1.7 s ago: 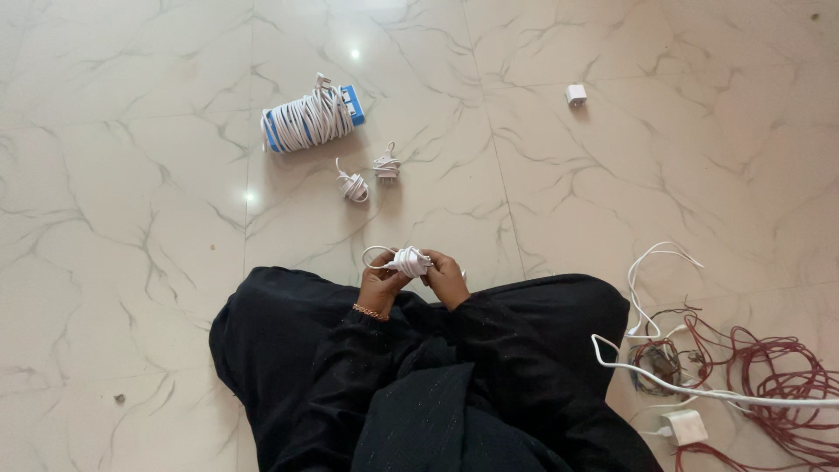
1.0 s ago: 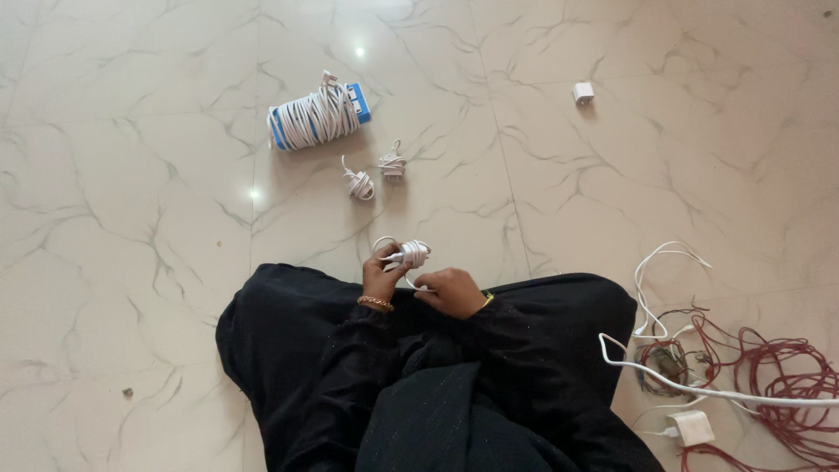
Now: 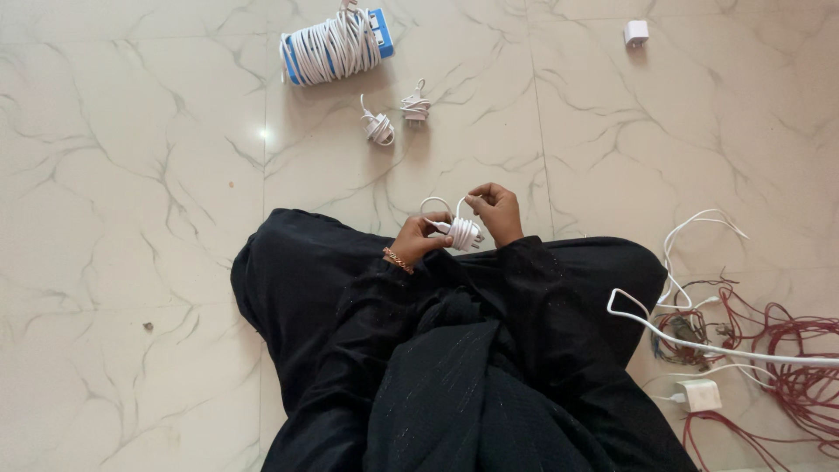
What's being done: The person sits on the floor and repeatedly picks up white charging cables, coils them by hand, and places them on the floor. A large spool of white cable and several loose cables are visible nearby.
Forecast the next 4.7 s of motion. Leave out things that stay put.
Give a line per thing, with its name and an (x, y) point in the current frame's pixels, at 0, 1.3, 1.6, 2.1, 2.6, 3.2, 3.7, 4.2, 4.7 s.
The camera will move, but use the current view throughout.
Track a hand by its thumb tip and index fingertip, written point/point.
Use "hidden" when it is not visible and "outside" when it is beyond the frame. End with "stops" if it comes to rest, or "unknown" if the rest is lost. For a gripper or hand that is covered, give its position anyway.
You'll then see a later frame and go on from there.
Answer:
white charger with cable: (464, 233) (445, 222) (440, 217) (445, 218) (446, 214) (452, 200) (433, 199) (424, 199) (428, 191)
left hand: (450, 242)/(454, 222) (435, 222)/(439, 208) (434, 223)/(435, 201) (437, 230)/(441, 210) (434, 227)/(434, 204) (442, 228)/(442, 208) (432, 214)/(438, 210) (423, 206)/(426, 203) (429, 201)/(423, 192)
right hand: (468, 198)/(470, 197) (448, 206)/(450, 204) (444, 216)/(441, 204) (441, 232)/(442, 205) (438, 228)/(444, 208) (440, 210)/(458, 189) (434, 217)/(443, 184) (435, 221)/(426, 191) (435, 213)/(441, 180)

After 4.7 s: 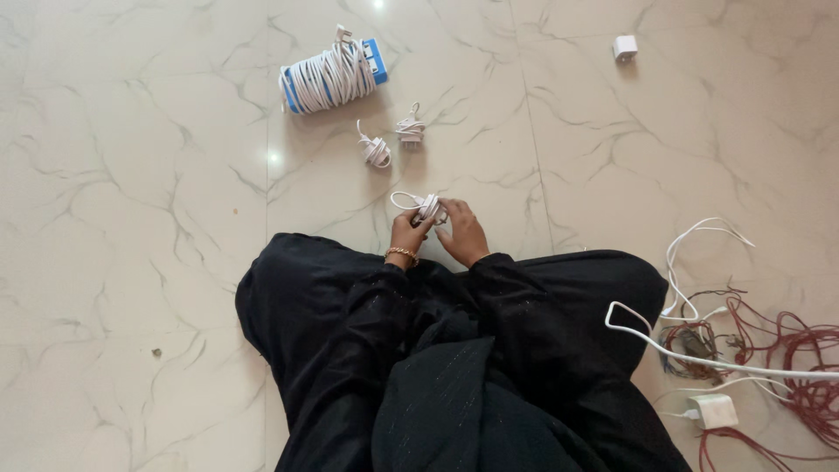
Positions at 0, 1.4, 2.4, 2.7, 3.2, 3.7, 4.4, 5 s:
white charger with cable: (430, 208) (456, 140) stops
left hand: (432, 218)/(426, 210) (438, 198)/(429, 179) (438, 199)/(433, 182) (439, 200)/(433, 183) (440, 201)/(434, 183) (439, 201)/(434, 183) (436, 195)/(431, 179) (459, 150)/(456, 131)
right hand: (437, 229)/(441, 198) (451, 151)/(470, 137) (452, 156)/(476, 132) (450, 157)/(477, 130) (449, 162)/(477, 126) (450, 163)/(476, 127) (470, 155)/(478, 150) (477, 182)/(481, 178)

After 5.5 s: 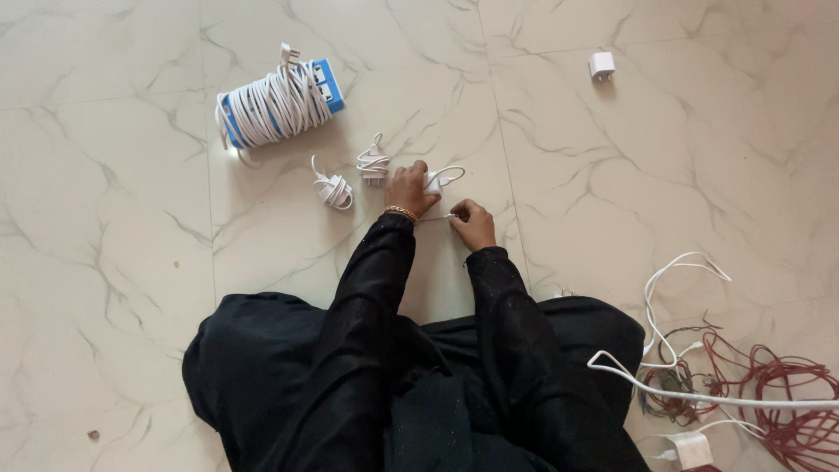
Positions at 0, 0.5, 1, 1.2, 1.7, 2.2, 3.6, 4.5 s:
white charger with cable: (431, 182) (420, 228) (382, 237) (397, 251) (403, 273) (334, 241) (448, 279) (442, 275)
left hand: (436, 193)/(424, 173) (430, 234)/(415, 220) (398, 245)/(378, 224) (402, 263)/(363, 218) (407, 287)/(401, 253) (323, 237)/(336, 236) (426, 288)/(427, 275) (435, 294)/(402, 240)
right hand: (452, 218)/(455, 211) (445, 234)/(429, 218) (421, 270)/(422, 235) (404, 276)/(402, 240) (411, 284)/(410, 251) (372, 308)/(364, 303) (452, 245)/(449, 255) (465, 246)/(458, 254)

